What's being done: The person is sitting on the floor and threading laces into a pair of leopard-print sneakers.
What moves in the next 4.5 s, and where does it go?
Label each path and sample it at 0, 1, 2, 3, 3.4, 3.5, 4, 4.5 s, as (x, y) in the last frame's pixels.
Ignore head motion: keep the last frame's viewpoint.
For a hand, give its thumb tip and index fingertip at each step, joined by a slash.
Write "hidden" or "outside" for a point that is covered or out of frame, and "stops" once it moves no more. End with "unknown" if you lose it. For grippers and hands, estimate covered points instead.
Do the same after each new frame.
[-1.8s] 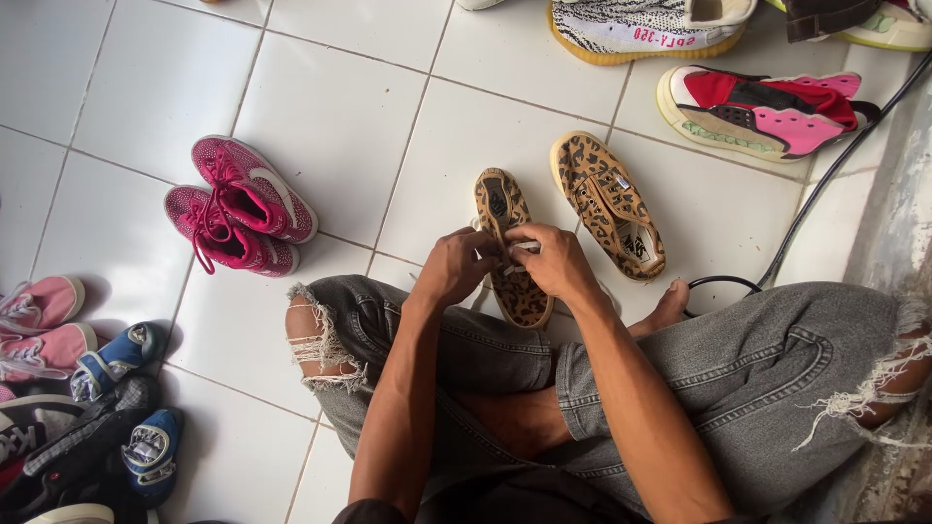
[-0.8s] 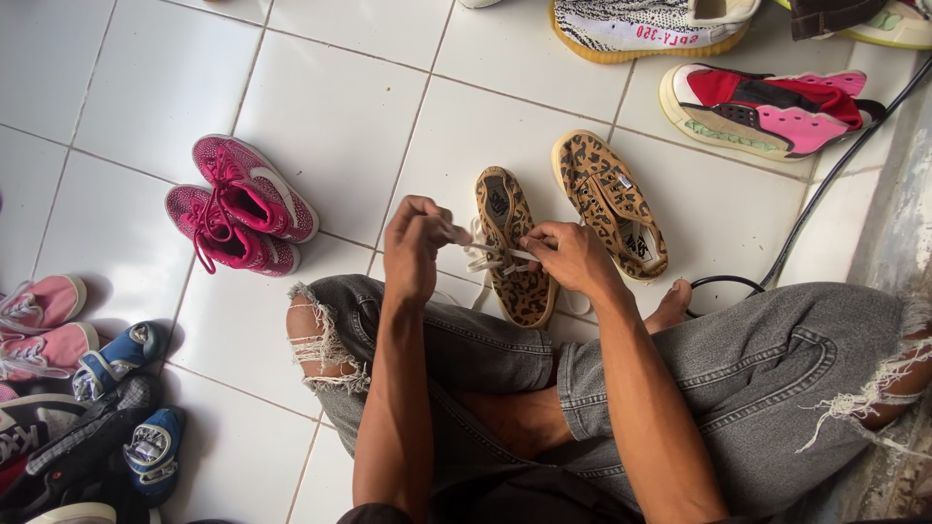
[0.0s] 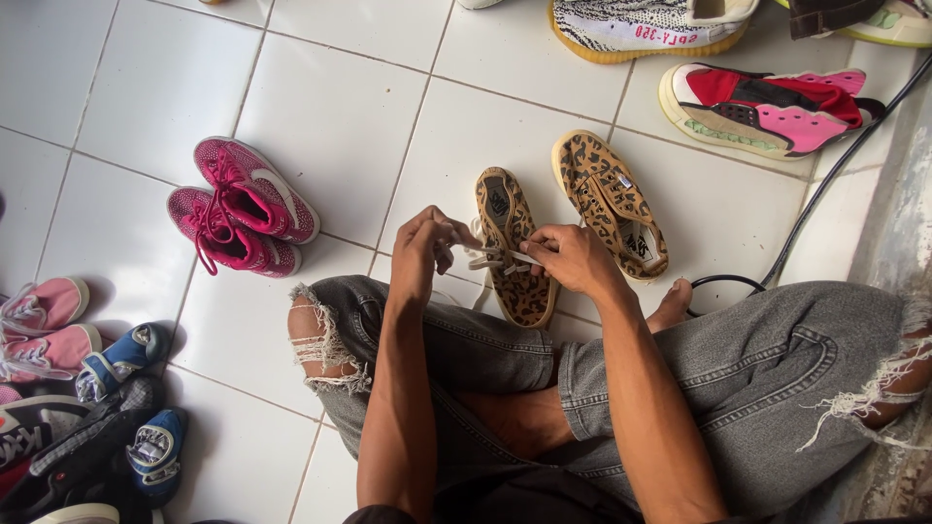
left hand: (446, 230)/(447, 241) (442, 221)/(458, 222) (487, 249)/(485, 248) (479, 245)/(475, 245) (479, 246)/(476, 240) (480, 250)/(478, 240) (511, 263)/(506, 274) (478, 244)/(478, 240)
right hand: (528, 250)/(528, 259) (534, 239)/(526, 244) (517, 241)/(512, 236) (514, 239)/(509, 233) (513, 237)/(517, 241) (514, 234)/(512, 225) (493, 268)/(492, 251) (540, 228)/(533, 223)

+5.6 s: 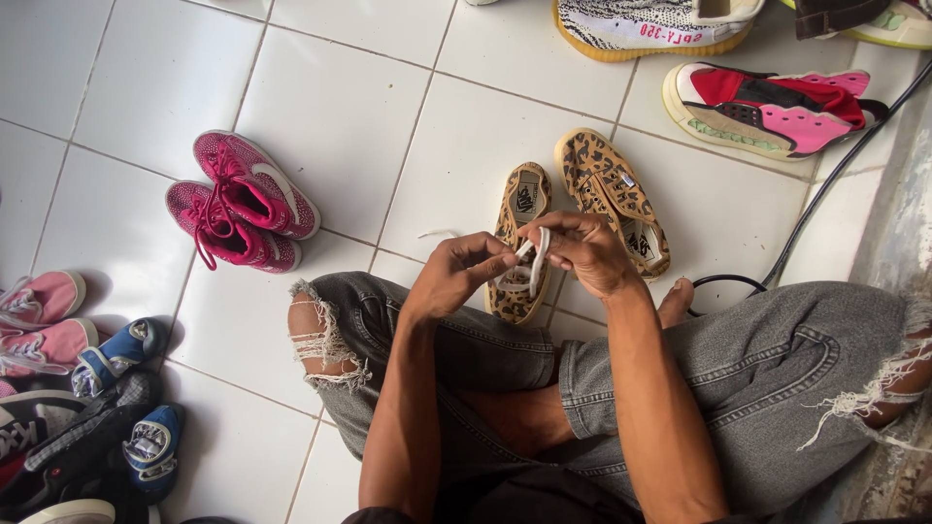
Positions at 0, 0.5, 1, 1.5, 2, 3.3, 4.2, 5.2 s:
white shoelace: (530, 256) (525, 242) (511, 239) (509, 242) (508, 244) (513, 243) (519, 241) (518, 254)
left hand: (519, 263)/(518, 265) (521, 260)/(525, 231) (511, 250)/(504, 221) (511, 240)/(509, 242) (516, 240)/(514, 238) (508, 242)/(504, 237) (515, 249)/(510, 249) (515, 246)/(524, 239)
right hand: (536, 234)/(529, 229) (529, 232)/(519, 228) (540, 215)/(531, 213) (519, 226)/(516, 222) (515, 229)/(516, 226) (531, 227)/(543, 238) (528, 237)/(540, 253) (533, 250)/(540, 252)

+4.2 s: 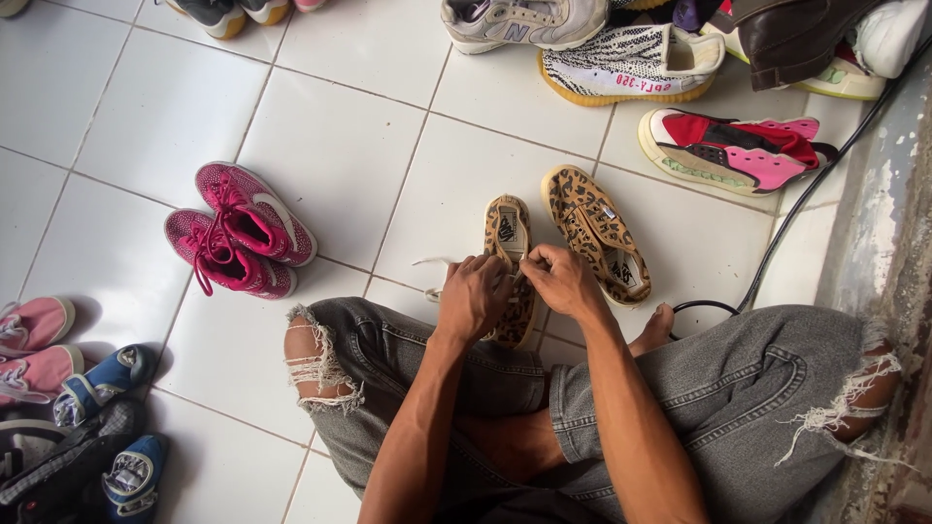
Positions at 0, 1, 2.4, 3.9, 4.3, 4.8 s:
white shoelace: (511, 271) (510, 283) (533, 274) (508, 283) (520, 275) (542, 272)
left hand: (507, 278)/(503, 278) (508, 275)/(516, 269) (490, 268)/(480, 291) (499, 258)/(485, 289) (496, 254)/(483, 291) (489, 262)/(488, 275)
right hand: (520, 267)/(532, 282) (524, 279)/(531, 281) (583, 238)/(585, 249) (520, 284)/(533, 272) (543, 258)/(546, 270) (595, 216)/(600, 234)

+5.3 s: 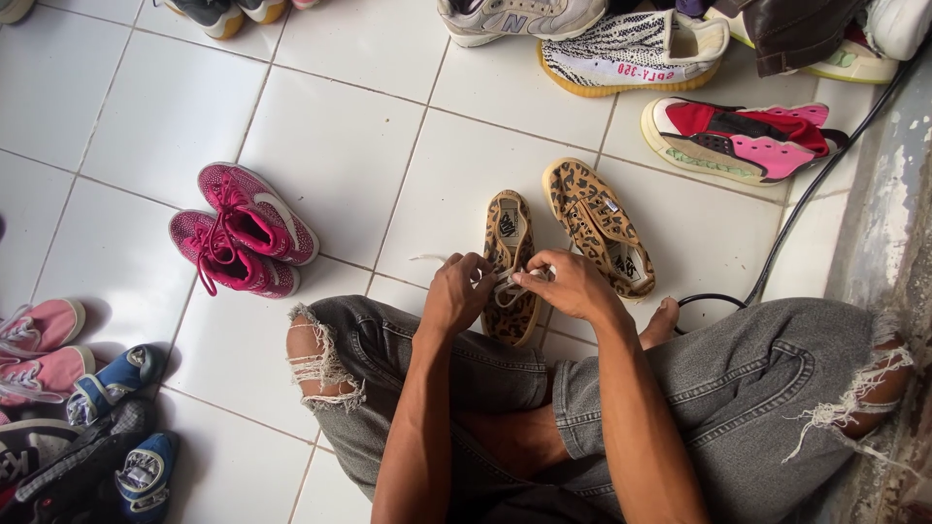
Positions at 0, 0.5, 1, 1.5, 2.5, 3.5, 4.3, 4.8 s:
white shoelace: (510, 279) (510, 278) (507, 272) (522, 273) (493, 271) (494, 250) (505, 267) (508, 253)
left hand: (493, 280)/(490, 275) (481, 268)/(481, 274) (473, 265)/(475, 269) (513, 279)/(507, 261) (465, 244)/(474, 236) (509, 256)/(513, 253) (479, 240)/(488, 238) (509, 252)/(520, 275)
right hand: (520, 281)/(529, 276) (538, 276)/(537, 285) (540, 273)/(526, 264) (541, 275)/(538, 291) (538, 279)/(535, 273) (515, 272)/(511, 277) (535, 282)/(541, 292) (536, 266)/(526, 267)

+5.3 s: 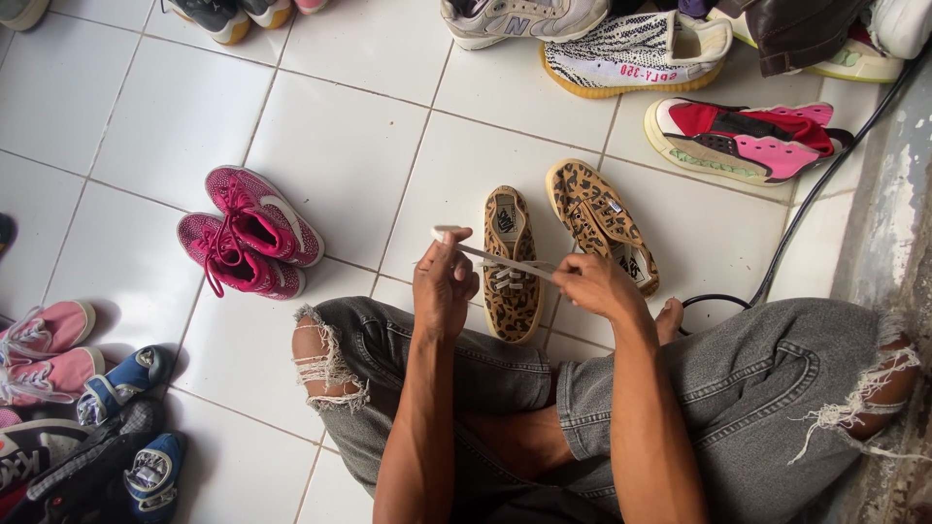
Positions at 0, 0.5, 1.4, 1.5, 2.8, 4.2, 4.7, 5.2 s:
white shoelace: (498, 262) (511, 279) (514, 270) (514, 270) (504, 273) (509, 271) (490, 268) (501, 267)
left hand: (447, 235)/(467, 232) (559, 315)/(545, 332) (497, 252)/(512, 242) (498, 252)/(509, 243) (493, 267)/(489, 262) (486, 249)/(483, 262) (418, 223)/(421, 238) (478, 252)/(475, 254)
right hand: (552, 278)/(559, 289) (527, 278)/(527, 269) (519, 248)/(517, 246) (517, 251)/(516, 248) (511, 260)/(503, 255) (527, 255)/(528, 276) stops

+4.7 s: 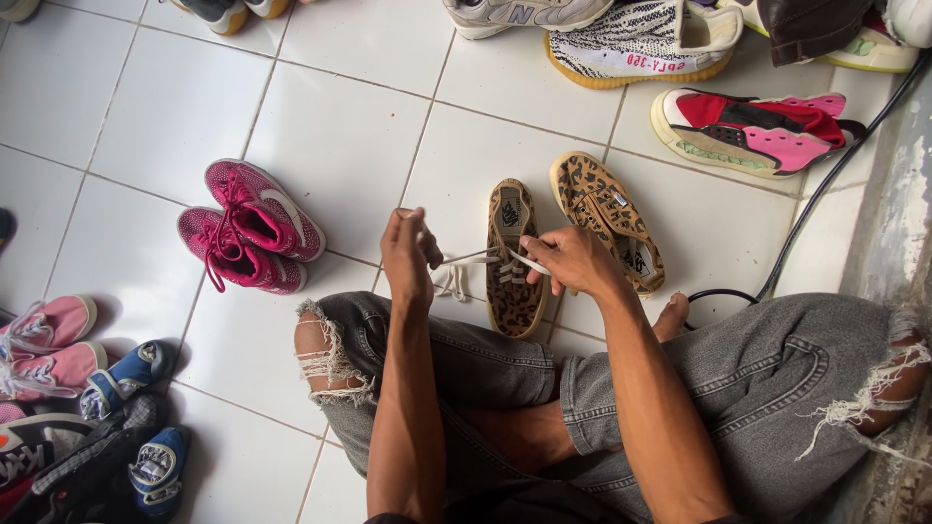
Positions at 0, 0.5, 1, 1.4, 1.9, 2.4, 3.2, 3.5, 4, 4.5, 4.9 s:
white shoelace: (491, 259) (503, 259) (482, 258) (505, 264) (500, 264) (488, 256) (487, 265) (514, 260) (535, 251) (523, 243) (535, 250)
left hand: (419, 214)/(421, 229) (479, 244)/(476, 246) (429, 226)/(429, 232) (496, 257)/(487, 245) (486, 252)/(483, 249) (473, 248)/(469, 235) (491, 248)/(497, 256) (512, 262)/(520, 247) (517, 275)/(513, 245) (476, 281)/(469, 291) (489, 294)/(477, 302)
right hand: (525, 244)/(529, 266) (530, 240)/(535, 263) (520, 240)/(529, 247) (517, 239)/(526, 245) (507, 244)/(504, 238) (508, 246)/(503, 239) (508, 244)/(501, 237) (518, 244)/(514, 235) (537, 232)/(528, 229) (579, 199)/(567, 195) (609, 182)/(592, 181)

